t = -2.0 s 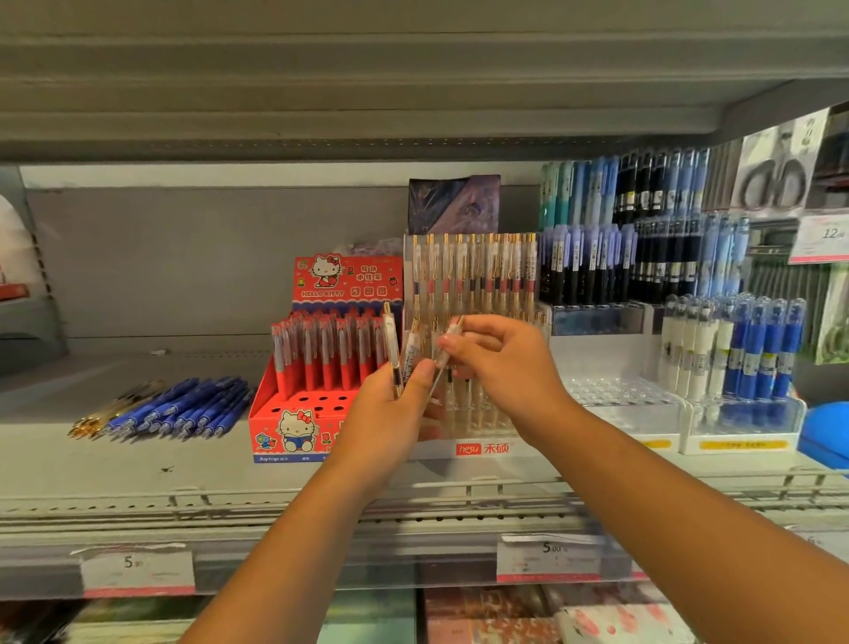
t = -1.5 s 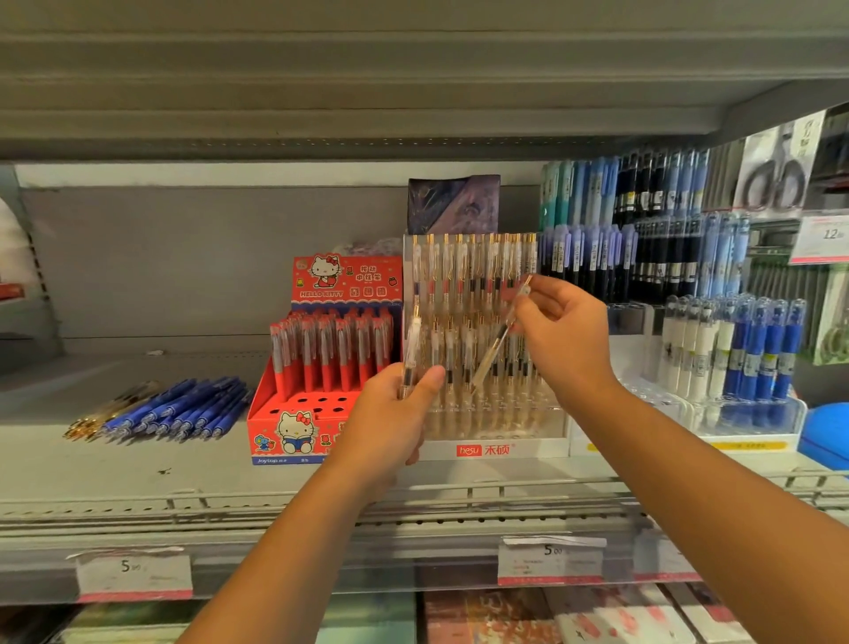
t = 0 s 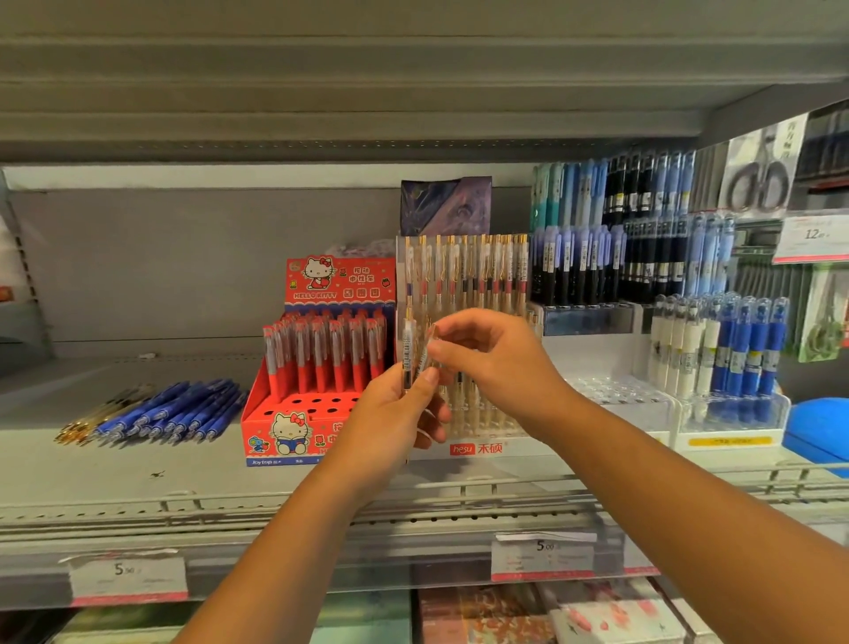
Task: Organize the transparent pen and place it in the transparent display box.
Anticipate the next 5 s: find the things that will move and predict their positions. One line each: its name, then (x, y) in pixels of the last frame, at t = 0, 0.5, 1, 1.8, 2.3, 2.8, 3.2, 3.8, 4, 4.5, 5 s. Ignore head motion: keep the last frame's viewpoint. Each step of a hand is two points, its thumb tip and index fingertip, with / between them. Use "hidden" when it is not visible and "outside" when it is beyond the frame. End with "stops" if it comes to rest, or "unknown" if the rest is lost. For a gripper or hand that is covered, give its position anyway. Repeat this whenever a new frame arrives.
transparent pen with gold trim: (422, 368) (480, 352) (500, 357) hidden hidden hidden hidden hidden hidden hidden hidden
transparent pen with gold trim: (407, 359) (397, 358) (405, 357) (441, 365) (477, 347) (522, 336) (509, 364) hidden hidden hidden hidden
left hand: (433, 362)/(452, 380) (416, 366)/(433, 375) (403, 387)/(429, 381) (453, 391)/(439, 373) (502, 383)/(470, 342) (483, 383)/(484, 296) (484, 383)/(485, 300) (476, 362)/(477, 297) (429, 390)/(431, 343) (88, 437)/(104, 398) (8, 405)/(24, 381)
right hand: (431, 346)/(430, 332) (501, 308)/(499, 295) (506, 312)/(506, 302) (487, 318)/(490, 320) (481, 323)/(491, 307) (535, 292)/(540, 274) (504, 337)/(508, 322) (515, 339)/(519, 314) (458, 394)/(447, 370) (196, 421)/(190, 402) (72, 387)/(75, 388)

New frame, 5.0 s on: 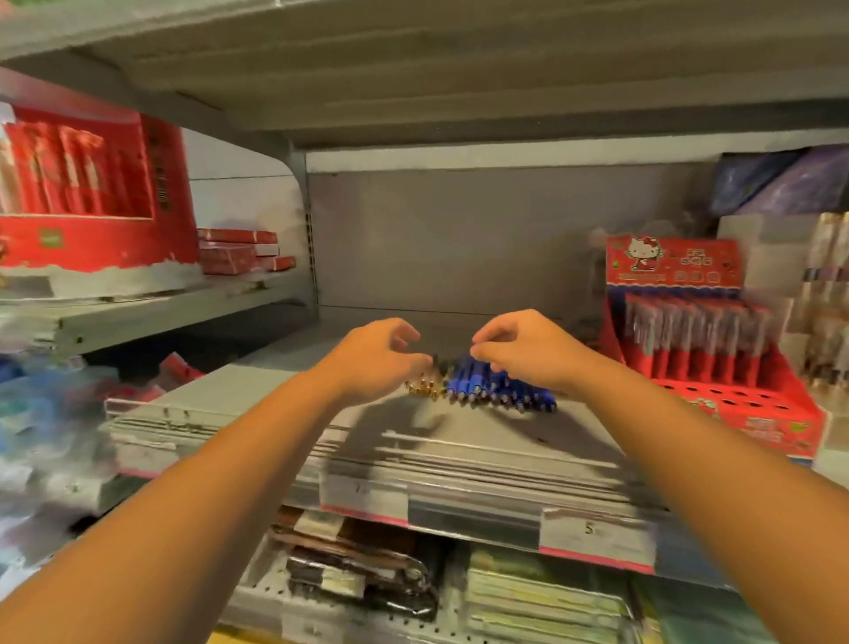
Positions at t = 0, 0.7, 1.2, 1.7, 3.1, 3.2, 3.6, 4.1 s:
bunch of transparent pens: (427, 380) (428, 376) (439, 386) (440, 386) (423, 373) (421, 369) (428, 324) (415, 312)
left hand: (432, 358)/(420, 337) (447, 374)/(436, 382) (450, 366)/(454, 369) (471, 371)/(455, 368) (439, 369)/(445, 329) (437, 367)/(445, 333) (445, 326)/(446, 291) (428, 305)/(428, 284)
right hand: (468, 347)/(470, 349) (456, 360)/(446, 367) (456, 368)/(447, 369) (462, 375)/(473, 379) (469, 370)/(473, 378) (472, 368)/(478, 374) (451, 312)/(445, 310) (461, 269)/(460, 270)

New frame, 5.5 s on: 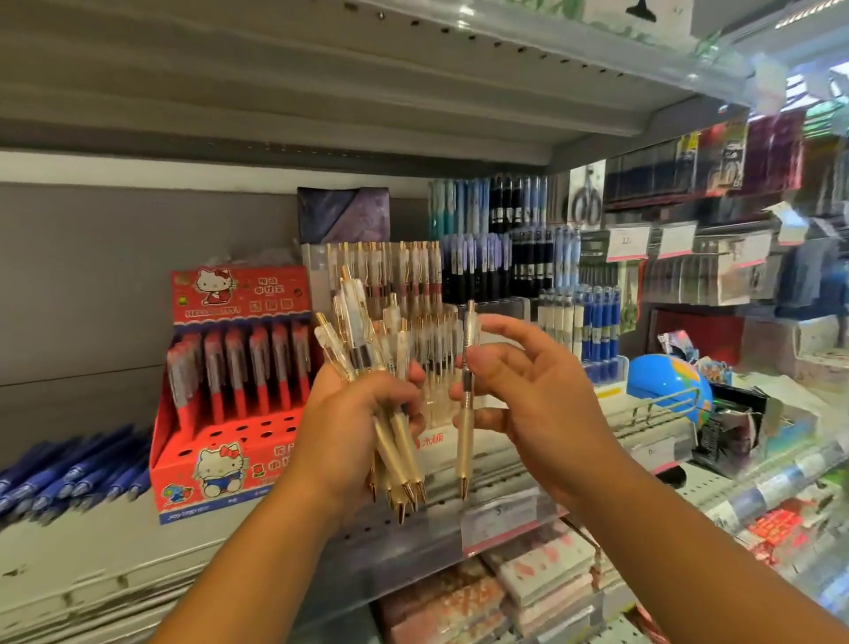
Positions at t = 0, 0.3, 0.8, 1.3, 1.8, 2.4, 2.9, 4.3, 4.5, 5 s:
bunch of transparent pens: (375, 396) (369, 349) (366, 376) (383, 378) (385, 381) (385, 385) (374, 377) (373, 379) (375, 380) (362, 371)
transparent pen with gold trim: (468, 396) (460, 328) (464, 333) (457, 358) (460, 358) hidden hidden hidden hidden hidden
transparent pen with gold trim: hidden hidden hidden hidden hidden (408, 375) (438, 352) (464, 360) hidden hidden
left hand: (412, 402)/(386, 367) (402, 355)/(388, 329) (389, 366)/(380, 337) (408, 369)/(395, 334) (403, 371)/(398, 334) (405, 376)/(403, 332) (390, 360)/(381, 324) (384, 369)/(383, 329) (387, 364)/(384, 328) (384, 357)/(375, 319)
right hand: (473, 350)/(470, 321) (462, 297)/(470, 264) (458, 307)/(465, 283) (449, 335)/(461, 317) (452, 330)/(456, 307) (403, 355)/(408, 338) (450, 317)/(451, 302) (463, 332)/(461, 309) (447, 324)/(446, 307) (386, 347)/(384, 335)

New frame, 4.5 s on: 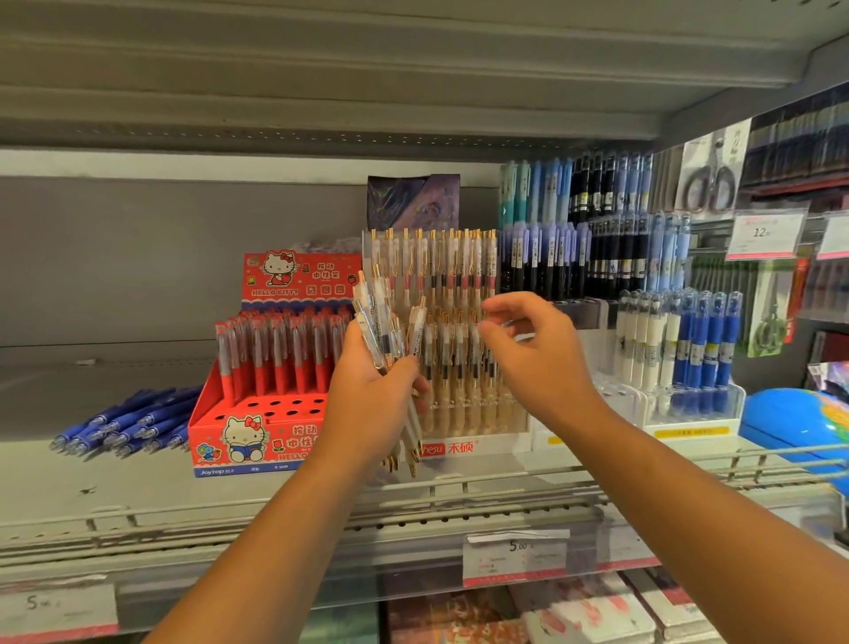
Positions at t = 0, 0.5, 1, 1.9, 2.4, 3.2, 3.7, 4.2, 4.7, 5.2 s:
bunch of transparent pens: (391, 373) (378, 362) (328, 358) (338, 368) (361, 381) (331, 364) (334, 365) (334, 364) (355, 373) (339, 362)
transparent pen with gold trim: (413, 356) (406, 355) (414, 338) (386, 380) hidden hidden hidden hidden hidden hidden
transparent pen with gold trim: hidden hidden hidden hidden (386, 386) (422, 341) (397, 374) (397, 371) hidden hidden
transparent pen with gold trim: hidden hidden hidden hidden hidden hidden hidden hidden (392, 386) (412, 369)
left hand: (408, 359)/(405, 318) (403, 350)/(398, 309) (359, 344)/(344, 311) (371, 345)/(364, 330) (403, 365)/(403, 336) (358, 337)/(360, 328) (363, 336)/(365, 326) (368, 342)/(362, 339) (398, 354)/(402, 338) (368, 337)/(379, 339)
right hand: (483, 321)/(483, 301) (405, 339)/(407, 327) (416, 305)/(430, 276) (387, 351)/(376, 332) (386, 353)/(390, 345) (420, 293)/(439, 280) (379, 345)/(402, 330) (400, 348)/(395, 317) (409, 365)/(392, 339) (431, 319)/(435, 299)

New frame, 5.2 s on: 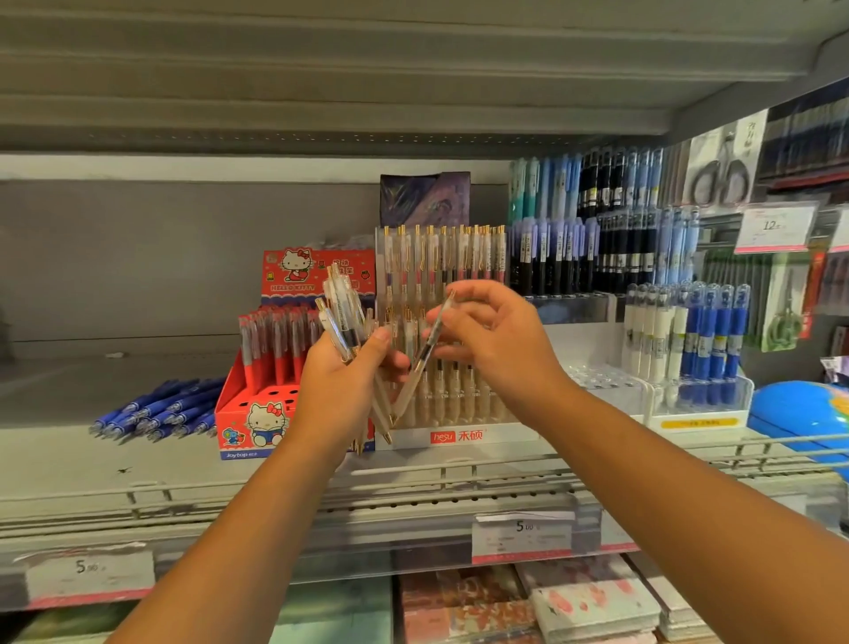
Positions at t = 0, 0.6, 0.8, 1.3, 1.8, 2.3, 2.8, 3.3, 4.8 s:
bunch of transparent pens: (354, 352) (351, 350) (353, 354) (363, 356) (372, 363) (354, 344) (323, 337) (340, 344) (376, 355)
transparent pen with gold trim: (423, 359) (438, 334) (424, 364) (424, 368) hidden hidden hidden hidden hidden
transparent pen with gold trim: hidden hidden hidden hidden (399, 373) (420, 366) (431, 338) (457, 337) hidden
left hand: (382, 328)/(392, 330) (375, 326)/(370, 316) (379, 325)/(383, 319) (392, 327)/(399, 318) (405, 336)/(419, 332) (379, 323)/(388, 326) (336, 311)/(344, 321) (358, 317)/(370, 319) (401, 340)/(410, 337)
right hand: (441, 311)/(445, 292) (444, 290)/(450, 275) (417, 321)/(422, 307) (419, 329)/(423, 312) (402, 368)/(409, 325) (428, 338)/(439, 310) (459, 297)/(465, 290) (447, 296)/(469, 283) (448, 320)/(447, 301)

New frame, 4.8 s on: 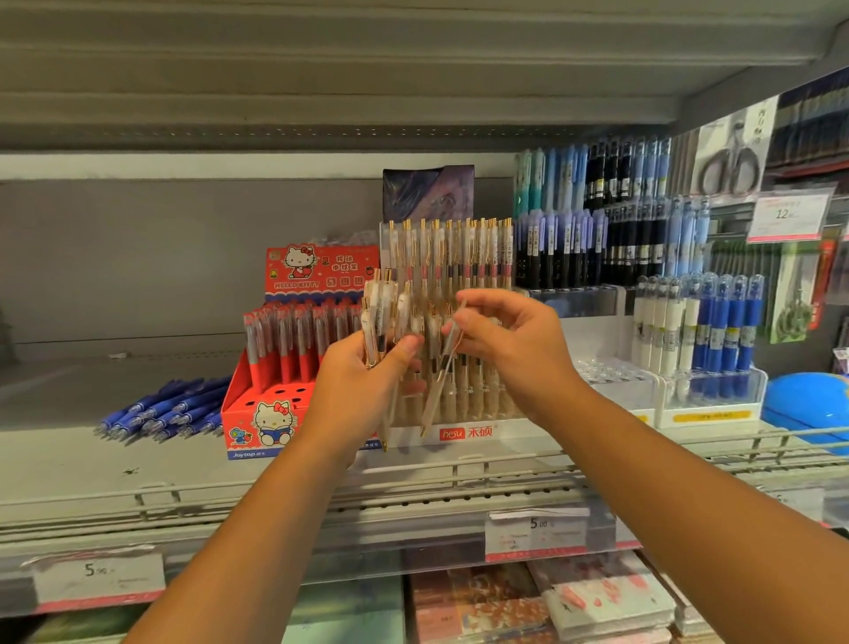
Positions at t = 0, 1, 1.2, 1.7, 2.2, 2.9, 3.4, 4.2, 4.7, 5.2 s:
bunch of transparent pens: (385, 352) (369, 347) (375, 348) (382, 359) (374, 352) (388, 357) (409, 362) (391, 334) (412, 347) (420, 351)
transparent pen with gold trim: (443, 368) (466, 357) (467, 360) hidden hidden hidden hidden hidden hidden hidden
transparent pen with gold trim: hidden (397, 337) (404, 338) (417, 359) (502, 327) (492, 361) hidden hidden hidden hidden
transparent pen with gold trim: hidden hidden hidden hidden hidden (408, 348) (432, 365) (524, 324) (511, 358) hidden
left hand: (410, 336)/(419, 333) (398, 329)/(401, 322) (403, 330)/(404, 332) (417, 337)/(423, 336) (402, 323)/(399, 335) (406, 338)/(418, 337) (438, 356)/(454, 345) (399, 350)/(420, 348) (418, 351)/(436, 346) (431, 357)/(445, 347)
right hand: (457, 315)/(456, 296) (464, 320)/(461, 306) (464, 316)/(465, 304) (431, 322)/(432, 297) (515, 294)/(524, 271) (478, 330)/(489, 307) (447, 349)/(447, 332) (541, 294)/(542, 267) (505, 329)/(502, 312) (476, 319)/(480, 302)

